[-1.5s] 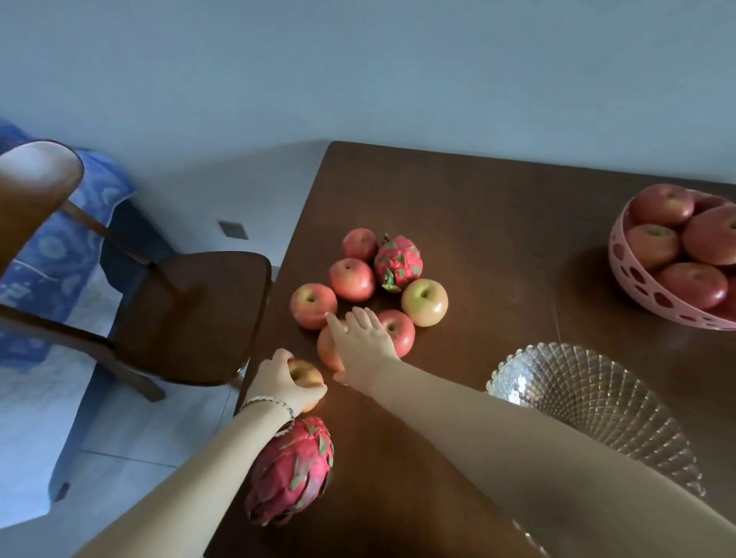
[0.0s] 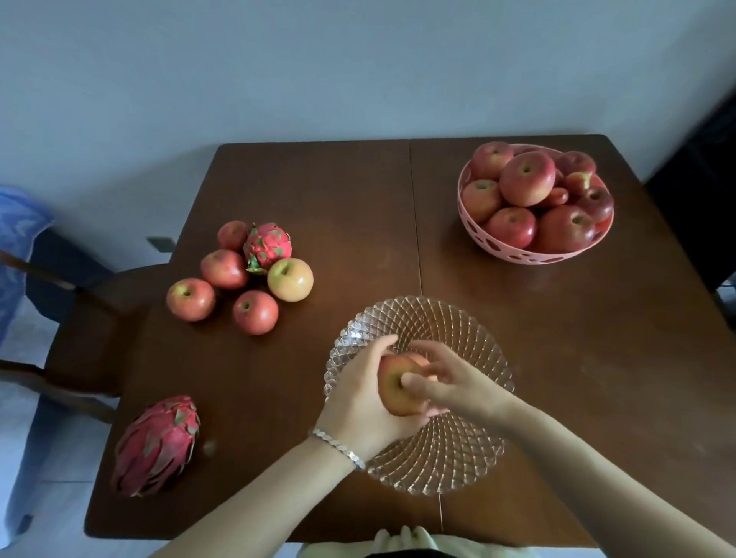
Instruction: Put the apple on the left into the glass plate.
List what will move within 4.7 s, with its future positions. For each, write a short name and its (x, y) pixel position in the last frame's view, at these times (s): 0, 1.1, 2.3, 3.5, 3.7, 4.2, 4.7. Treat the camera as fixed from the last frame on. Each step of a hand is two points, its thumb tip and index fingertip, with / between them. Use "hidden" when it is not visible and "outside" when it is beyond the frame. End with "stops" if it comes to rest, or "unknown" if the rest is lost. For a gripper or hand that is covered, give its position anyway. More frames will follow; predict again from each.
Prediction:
yellow-orange apple: (400, 385) (417, 323) stops
red apple: (255, 312) (255, 312) (262, 308) (464, 346) (462, 344) (460, 347) (451, 329)
left hand: (432, 414)/(401, 329) (423, 375)/(403, 353) (287, 315)/(251, 291) (424, 374)/(408, 353) (424, 373)/(406, 352) (427, 374)/(409, 351) (318, 291)/(307, 245)
right hand: (390, 384)/(401, 346) (418, 314)/(431, 305) (417, 313)/(430, 287) (460, 337)/(483, 323) (436, 354)/(456, 318) (463, 367)/(454, 308) (430, 331)/(415, 295)

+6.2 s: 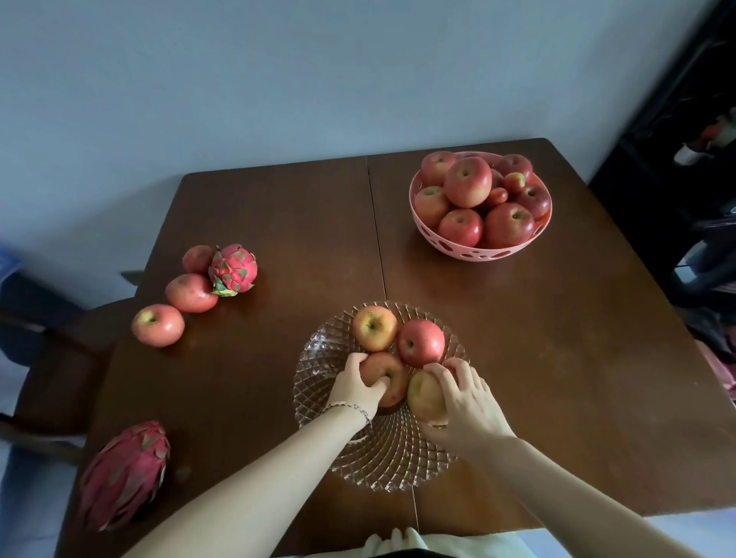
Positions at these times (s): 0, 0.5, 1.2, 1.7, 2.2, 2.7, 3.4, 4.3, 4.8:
coral-red apple: (158, 324) (158, 324) (154, 320) (163, 326) (204, 349) (322, 407) (319, 418) (347, 411) (348, 417)
large red apple: (191, 292) (191, 292) (191, 292) (183, 300) (250, 346) (394, 430) (394, 443) (392, 434) (396, 436)
left hand: (390, 380)/(373, 359) (388, 378)/(368, 355) (170, 326)/(154, 291) (180, 335)/(159, 304) (223, 342)/(214, 322) (351, 422)/(328, 379) (345, 435)/(320, 389) (354, 444)/(358, 381) (360, 442)/(351, 388)
right hand: (419, 433)/(426, 375) (405, 418)/(430, 360) (205, 312)/(198, 288) (194, 308)/(161, 280) (226, 334)/(246, 318) (365, 443)/(387, 396) (372, 454)/(389, 390) (367, 453)/(394, 387) (372, 456)/(403, 386)

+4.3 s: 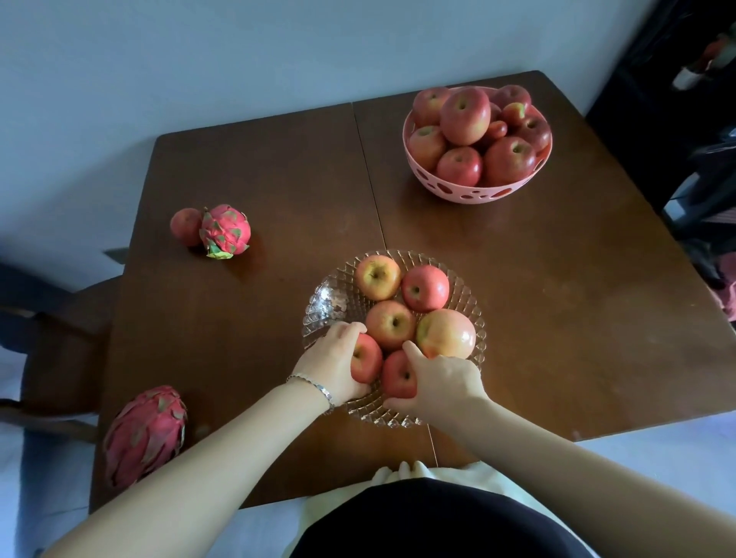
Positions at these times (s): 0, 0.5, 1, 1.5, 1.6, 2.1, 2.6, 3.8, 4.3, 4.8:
coral-red apple: (359, 358) (360, 363) (359, 368) (359, 368) (359, 366) (360, 369) (361, 368) (360, 371) (367, 375) (367, 375)
large red apple: (405, 375) (409, 376) (420, 379) stops
small red apple: (187, 225) (187, 225) (187, 225) (187, 225) (187, 225) (186, 240) (185, 256) (348, 320) stops
left hand: (369, 387)/(367, 329) (375, 384)/(361, 336) (314, 350)/(324, 327) (239, 234)/(202, 201) (226, 221)/(205, 202) (184, 211)/(184, 207) (207, 268)/(174, 243) (344, 306)/(344, 291) (369, 358)/(345, 292) (342, 307)/(328, 264)
right hand: (383, 393)/(404, 331) (388, 396)/(412, 330) (338, 386)/(343, 336) (338, 375)/(341, 334) (337, 373)/(340, 332) (337, 374)/(341, 333) (337, 373)/(342, 334) (342, 377)/(350, 340) (384, 332)/(391, 314) (374, 296)/(375, 290)

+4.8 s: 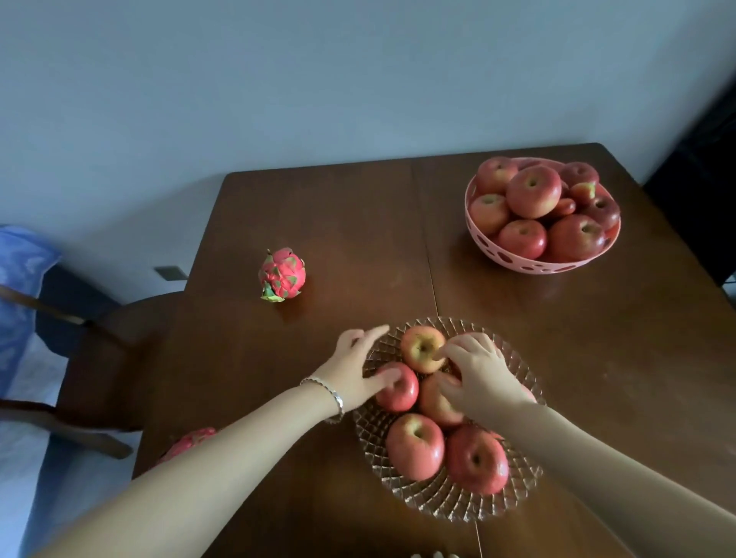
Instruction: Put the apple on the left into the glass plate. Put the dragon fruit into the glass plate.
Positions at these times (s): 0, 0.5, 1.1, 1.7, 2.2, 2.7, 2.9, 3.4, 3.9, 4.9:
glass plate: (449, 418) (449, 418) (449, 418) (449, 418) (449, 418) (449, 418) (449, 418) (449, 418) (449, 418) (398, 284)
yellow-orange apple: (423, 349) (419, 344) (420, 344) (421, 343) (421, 343) (421, 343) (421, 343) (421, 343) (421, 343) (380, 231)
red apple: (475, 354) (475, 354) (475, 354) (475, 354) (475, 354) (475, 354) (475, 354) (475, 354) (475, 354) (421, 233)
yellow-green apple: (517, 405) (517, 405) (517, 405) (517, 405) (517, 405) (517, 405) (517, 405) (517, 405) (517, 405) (456, 270)
coral-red apple: (415, 446) (415, 446) (415, 446) (415, 446) (415, 446) (415, 446) (415, 446) (415, 446) (415, 446) (369, 305)
large red apple: (476, 460) (476, 460) (476, 460) (476, 460) (476, 460) (476, 460) (476, 460) (476, 460) (476, 460) (419, 309)
small bright dragon fruit: (282, 275) (283, 268) (429, 332) (429, 394) (424, 409) (436, 391) (439, 385) (427, 390) (420, 393) (370, 255)
large dark dragon fruit: (190, 446) (190, 446) (190, 446) (190, 446) (246, 434) (542, 407) (550, 415) (501, 412) (499, 418) (427, 254)
left hand: (397, 373)/(384, 323) (301, 281)/(265, 259) (449, 375)/(413, 303) (290, 436)/(257, 383) (280, 446)/(250, 385) (493, 431)/(525, 325) (474, 425)/(458, 343) (450, 425)/(434, 353) (441, 396)/(410, 334) (376, 229)/(336, 230)
right hand: (435, 369)/(431, 358) (401, 320)/(393, 312) (417, 324)/(442, 293) (403, 388)/(443, 341) (404, 380)/(413, 337) (554, 354)/(501, 355) (536, 375)/(549, 345) (482, 385)/(505, 344) (519, 360)/(520, 332) (438, 231)/(444, 240)

